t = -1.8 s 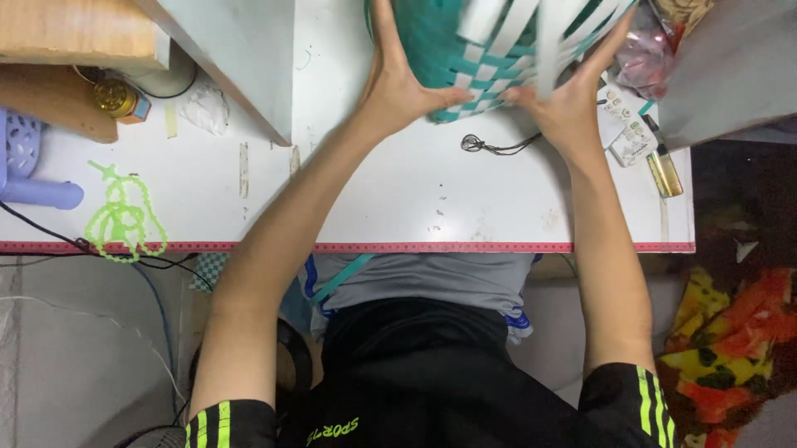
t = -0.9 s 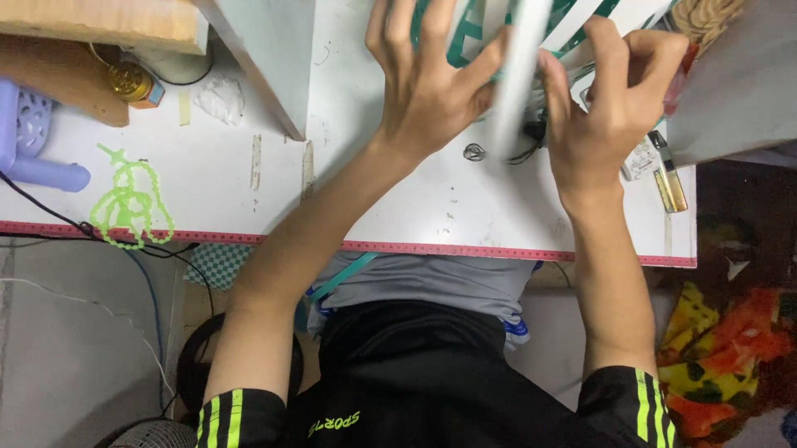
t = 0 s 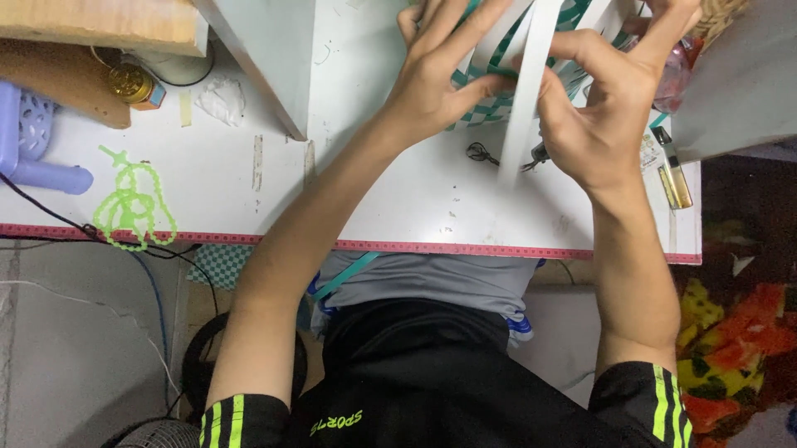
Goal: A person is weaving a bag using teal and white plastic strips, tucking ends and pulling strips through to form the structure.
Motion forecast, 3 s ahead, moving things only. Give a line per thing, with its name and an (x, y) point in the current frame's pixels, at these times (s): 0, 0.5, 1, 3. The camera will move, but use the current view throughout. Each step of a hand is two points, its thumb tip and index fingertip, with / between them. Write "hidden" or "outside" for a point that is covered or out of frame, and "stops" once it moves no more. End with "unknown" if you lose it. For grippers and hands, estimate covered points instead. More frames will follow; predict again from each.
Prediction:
left hand: (523, 77)/outside (510, 69)/(490, 83) (485, 66)/(486, 75) (502, 86)/(481, 86)
right hand: (537, 57)/(526, 55) (541, 47)/(532, 54) (543, 71)/(658, 13) unknown

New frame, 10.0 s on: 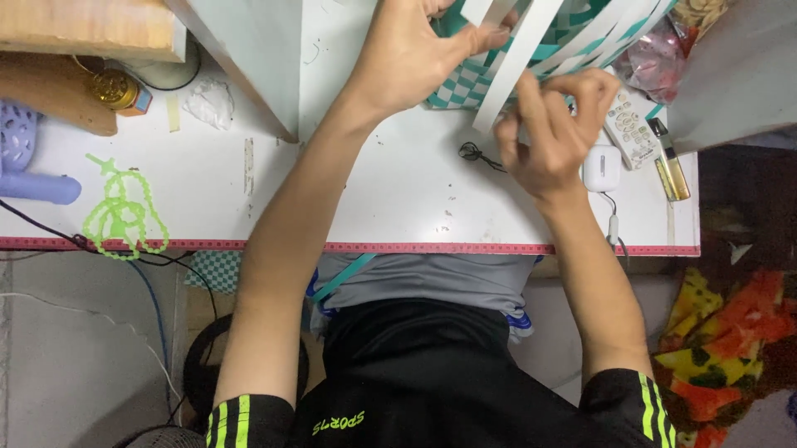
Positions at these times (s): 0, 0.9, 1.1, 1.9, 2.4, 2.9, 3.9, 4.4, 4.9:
teal and white woven plastic-strip bag: (533, 44) (526, 43) (519, 42) (525, 48) (521, 55) (519, 57) (524, 55) (520, 55) (527, 56)
left hand: (511, 33)/outside (518, 43)/outside (519, 47)/outside (518, 69)/(465, 70) (520, 57)/(519, 14) (526, 56)/(506, 46) (519, 41)/outside (526, 41)/outside (524, 45)/(502, 45)
right hand: (525, 107)/(521, 79) (527, 60)/(514, 65) (538, 31)/(541, 25) (549, 34)/(539, 51) (512, 58)/(529, 53) (557, 56)/(511, 66) (639, 50)/(742, 45) (563, 61)/(567, 61) (548, 44)/(537, 62)

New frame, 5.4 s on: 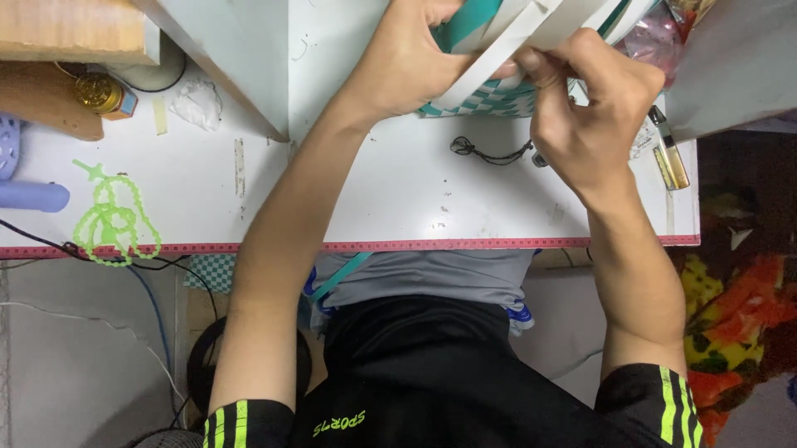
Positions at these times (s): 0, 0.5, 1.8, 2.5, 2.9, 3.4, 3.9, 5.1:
teal and white woven plastic-strip bag: (517, 47) (514, 52) (520, 49) (522, 56) (525, 60) (526, 67) (536, 64) (535, 67)
left hand: (522, 66)/(523, 34) (526, 70)/(527, 33) (515, 66)/(519, 21) (525, 79)/(525, 36) (539, 86)/(528, 77) (532, 82)/(517, 79) (534, 93)/(520, 84) (523, 83)/(500, 76)
right hand: (543, 38)/(527, 62) (543, 39)/(534, 63) (575, 19)/(621, 30) (547, 49)/(537, 64) (559, 64)/(544, 75) (552, 71)/(560, 89) (593, 86)/(551, 110) (586, 95)/(538, 105)

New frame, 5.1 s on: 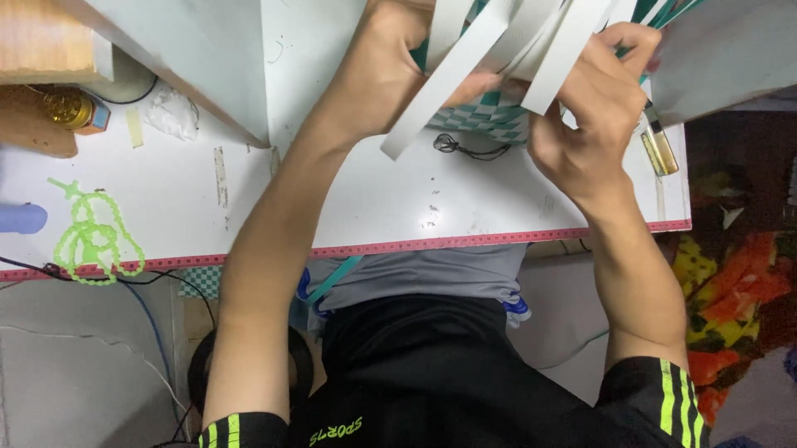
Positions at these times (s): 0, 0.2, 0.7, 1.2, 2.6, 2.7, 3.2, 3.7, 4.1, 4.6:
teal and white woven plastic-strip bag: (511, 62) (509, 64) (520, 75) (529, 72) (514, 74) (516, 73) (521, 64) (518, 64) (467, 52) (425, 50)
left hand: (499, 79)/(475, 73) (507, 103)/(482, 68) (517, 108)/(434, 118) (507, 107)/(446, 110) (517, 117)/(437, 103) (491, 110)/(423, 98) (522, 112)/(474, 115) (515, 103)/(475, 95) (486, 92)/(471, 74) (449, 66)/(369, 87)
right hand: (565, 88)/(516, 101) (562, 92)/(521, 105) (572, 104)/(522, 130) (571, 93)/(623, 57) (510, 93)/(520, 99) (507, 99)/(528, 101) (589, 67)/(626, 54) (543, 91)/(546, 96) (511, 76)/(525, 86) (465, 59)/(465, 60)

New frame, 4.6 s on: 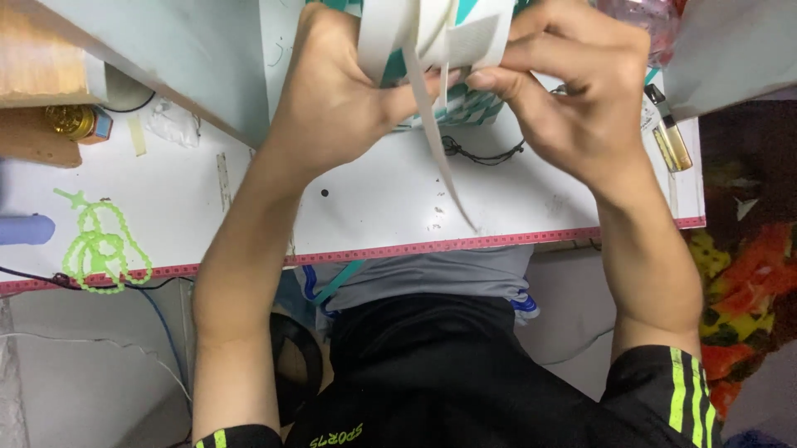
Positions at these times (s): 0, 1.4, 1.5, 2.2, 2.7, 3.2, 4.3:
right hand: (472, 64)/(472, 64) (522, 40)/(517, 54) (518, 46)/(519, 61) (530, 39)/(548, 12) (509, 25)/(519, 15) (475, 68)/(469, 65) (493, 85)/(475, 85)

